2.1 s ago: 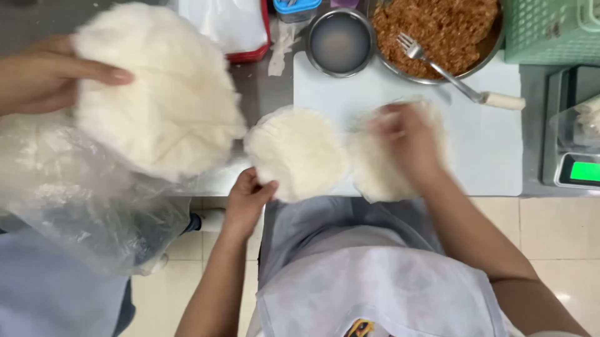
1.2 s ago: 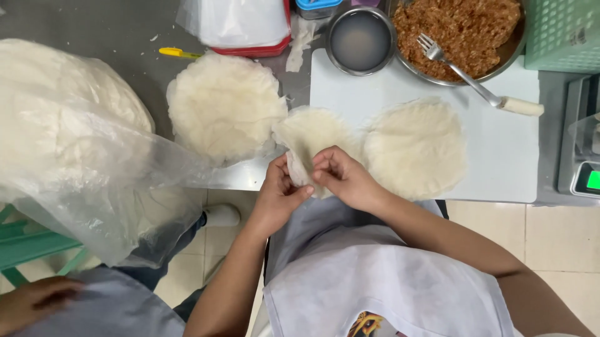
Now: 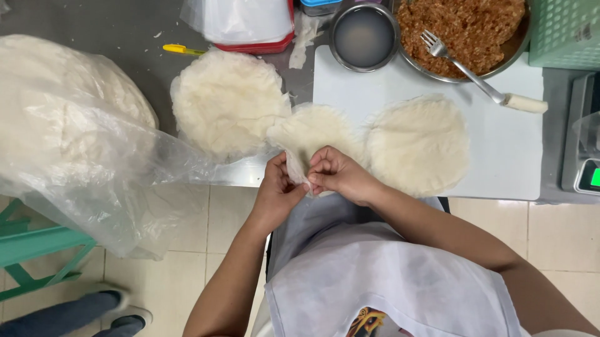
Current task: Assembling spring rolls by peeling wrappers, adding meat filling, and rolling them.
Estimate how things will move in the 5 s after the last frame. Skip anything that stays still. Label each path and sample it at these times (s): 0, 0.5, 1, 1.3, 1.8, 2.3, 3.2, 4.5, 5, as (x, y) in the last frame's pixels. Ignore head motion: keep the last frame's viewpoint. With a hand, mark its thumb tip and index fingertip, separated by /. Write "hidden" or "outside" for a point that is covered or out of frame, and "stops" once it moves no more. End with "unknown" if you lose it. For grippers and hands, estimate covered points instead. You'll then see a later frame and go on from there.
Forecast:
thin stack of round wrappers: (315, 142) (315, 143) (312, 159) (314, 168) (303, 173) (296, 153) (314, 139) (317, 144) (312, 161)
thin spring roll wrapper: hidden hidden hidden (321, 158) (341, 146) (417, 146) hidden hidden hidden
left hand: (311, 188)/(289, 154) (313, 185)/(282, 151) (293, 194)/(275, 157) (290, 159)/(284, 151) (266, 152)/(263, 149) (273, 135)/(285, 137) (298, 167)/(295, 158) (305, 180)/(292, 161) (297, 162)/(290, 149)
right hand: (311, 178)/(311, 164) (311, 181)/(310, 163) (334, 147)/(332, 139) (325, 154)/(323, 141) (365, 114)/(361, 104) (437, 99)/(430, 99) (308, 186)/(308, 154) (302, 180)/(303, 161) (303, 165)/(303, 149)

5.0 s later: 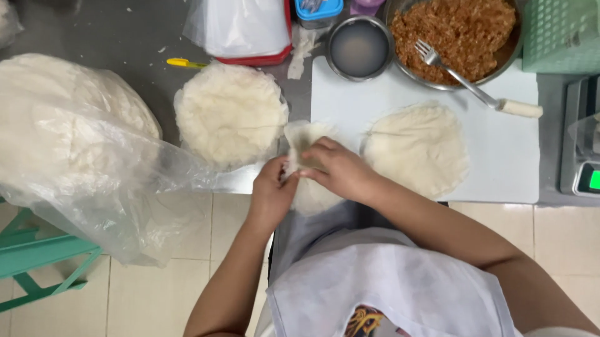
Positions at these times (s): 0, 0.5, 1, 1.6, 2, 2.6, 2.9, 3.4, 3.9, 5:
thin stack of round wrappers: (312, 168) (315, 163) (288, 170) (307, 160) (305, 157) (305, 167) (315, 168) (323, 166) (338, 161) (317, 165)
thin spring roll wrapper: hidden (319, 155) (352, 145) (327, 155) (320, 150) (415, 136) (507, 109) (445, 161) (415, 154) hidden
left hand: (298, 170)/(290, 157) (288, 153)/(288, 148) (253, 154)/(255, 152) (304, 147)/(302, 148) (296, 135)/(302, 140) (254, 147)/(261, 151) (269, 140)/(264, 157) (297, 138)/(298, 129) (348, 147)/(340, 119) (275, 161)/(271, 145)
right hand: (303, 172)/(303, 157) (302, 154)/(301, 149) (367, 113)/(367, 113) (330, 126)/(320, 127) (338, 121)/(328, 122) (474, 110)/(467, 109) (584, 70)/(554, 71) (504, 117)/(495, 124) (424, 132)/(423, 122) (506, 128)/(486, 114)

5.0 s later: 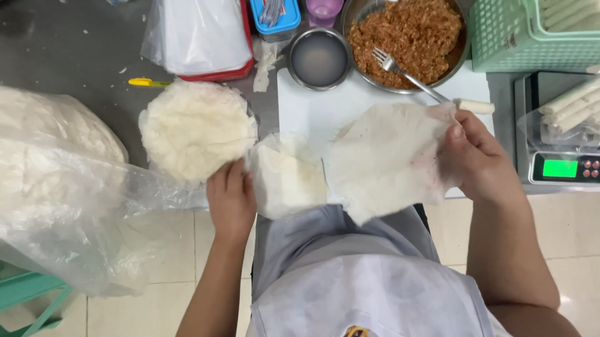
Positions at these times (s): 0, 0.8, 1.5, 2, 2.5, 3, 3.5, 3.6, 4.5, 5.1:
thin stack of round wrappers: (289, 176) (286, 175) (287, 188) (300, 203) (244, 191) hidden hidden hidden hidden hidden
thin spring roll wrapper: hidden hidden (294, 193) (315, 193) (467, 144) (501, 171) (406, 167) (391, 168) (370, 179) (362, 174)
left hand: (246, 176)/(240, 160) (276, 216)/(271, 203) (271, 195)/(266, 184) (270, 173)/(278, 176) (221, 166)/(235, 153) (390, 137)/(376, 125) (366, 182)/(371, 161) (354, 176)/(363, 158) (342, 187)/(344, 164) (373, 192)/(367, 171)
right hand: (456, 130)/(439, 118) (281, 231)/(274, 207) (304, 188)/(300, 175) (300, 158)/(297, 156) (496, 105)/(472, 100) (533, 129)/(503, 126) (418, 119)/(412, 123) (403, 121)/(398, 126) (378, 136)/(372, 139) (339, 161)/(346, 139)

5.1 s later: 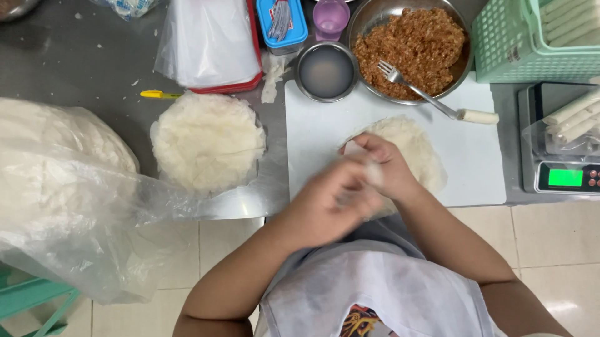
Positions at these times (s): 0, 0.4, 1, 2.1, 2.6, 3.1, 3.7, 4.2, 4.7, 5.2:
thin spring roll wrapper: (367, 183) (377, 166) (373, 163) (355, 171) (362, 193) (366, 186) (373, 174) (408, 159) (390, 176) (391, 166)
left hand: (379, 201)/(373, 180) (383, 192)/(373, 178) (377, 179)/(371, 167) (276, 144)/(280, 142) (310, 155)/(354, 164) (325, 163)/(331, 146) (327, 162)/(332, 157) (325, 170)/(318, 156) (372, 190)/(375, 184) (376, 179)/(350, 153)
right hand: (344, 168)/(350, 147) (375, 134)/(363, 130) (389, 118)/(376, 112) (439, 167)/(426, 162) (389, 144)/(380, 151) (399, 147)/(390, 154) (409, 122)/(399, 126) (454, 104)/(455, 115) (428, 136)/(419, 135) (419, 134)/(423, 131)

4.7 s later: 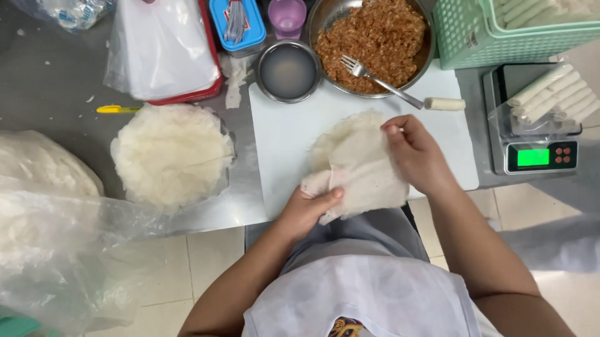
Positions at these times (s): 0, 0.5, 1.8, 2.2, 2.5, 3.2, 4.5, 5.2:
thin spring roll wrapper: hidden hidden (173, 149) (160, 155) (244, 150) (305, 167) (361, 161) hidden
left hand: (343, 189)/(347, 183) (348, 176)/(323, 152) (227, 171)/(214, 145) (135, 143)/(141, 143) (244, 184)/(260, 158) (268, 151)/(271, 144) (328, 180)/(308, 157) (209, 144)/(195, 130)
right hand: (395, 129)/(387, 128) (388, 126)/(393, 123) (257, 187)/(250, 179) (253, 163)/(248, 155) (258, 173)/(258, 145) (345, 130)/(340, 137) (400, 142)/(404, 127) (383, 153)/(406, 145)

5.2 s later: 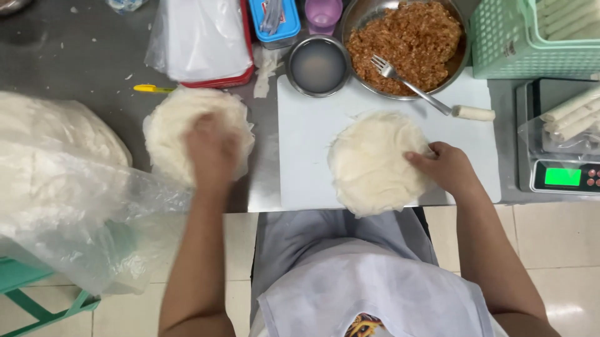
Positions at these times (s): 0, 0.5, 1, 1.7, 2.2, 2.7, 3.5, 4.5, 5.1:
thick stack of round wrappers: (199, 137) (203, 139) (218, 134) (258, 149) (257, 150) (260, 147) (232, 114) (233, 139) (233, 139)
loose pile of round wrappers: (380, 163) (380, 164) (380, 164) (349, 165) (253, 146) hidden hidden hidden hidden
left hand: (233, 131)/(222, 116) (185, 113)/(168, 115) (207, 123)/(210, 110) (224, 169)/(215, 166) (210, 169)/(211, 164) (229, 129)/(208, 127) (201, 139)/(183, 115) (248, 154)/(250, 154) (222, 146)/(227, 149)
right hand: (403, 157)/(427, 152) (409, 148)/(435, 143) (410, 142)/(411, 150) (345, 152)/(345, 137) (287, 138)/(296, 129) (312, 197)/(308, 191) (321, 187)/(310, 190) (297, 172)/(287, 157) (271, 167)/(272, 165)

